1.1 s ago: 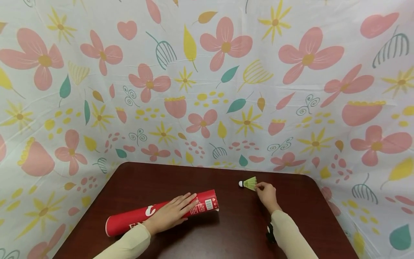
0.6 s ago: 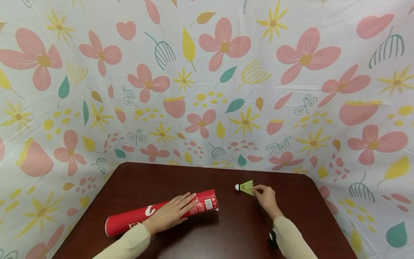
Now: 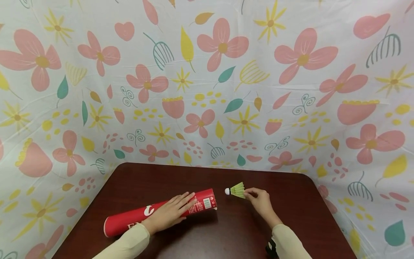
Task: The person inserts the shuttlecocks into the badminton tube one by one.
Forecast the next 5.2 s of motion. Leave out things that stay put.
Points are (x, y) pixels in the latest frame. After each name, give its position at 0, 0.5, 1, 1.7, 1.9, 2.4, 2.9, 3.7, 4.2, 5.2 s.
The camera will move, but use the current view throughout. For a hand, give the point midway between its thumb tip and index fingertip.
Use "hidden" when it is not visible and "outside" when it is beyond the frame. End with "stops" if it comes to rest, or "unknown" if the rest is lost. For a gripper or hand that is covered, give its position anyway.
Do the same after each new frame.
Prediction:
yellow shuttlecock: (236, 191) (226, 194) (219, 196) (217, 197) (217, 197) hidden hidden hidden hidden hidden
red badminton tube: (160, 212) (161, 212) (162, 212) (161, 213) (160, 214) (161, 213) (161, 213) (159, 207) (155, 201) (151, 202)
right hand: (250, 193) (241, 198) (232, 199) (228, 201) (227, 201) (222, 201) (222, 202) (238, 201) (242, 204) (244, 205)

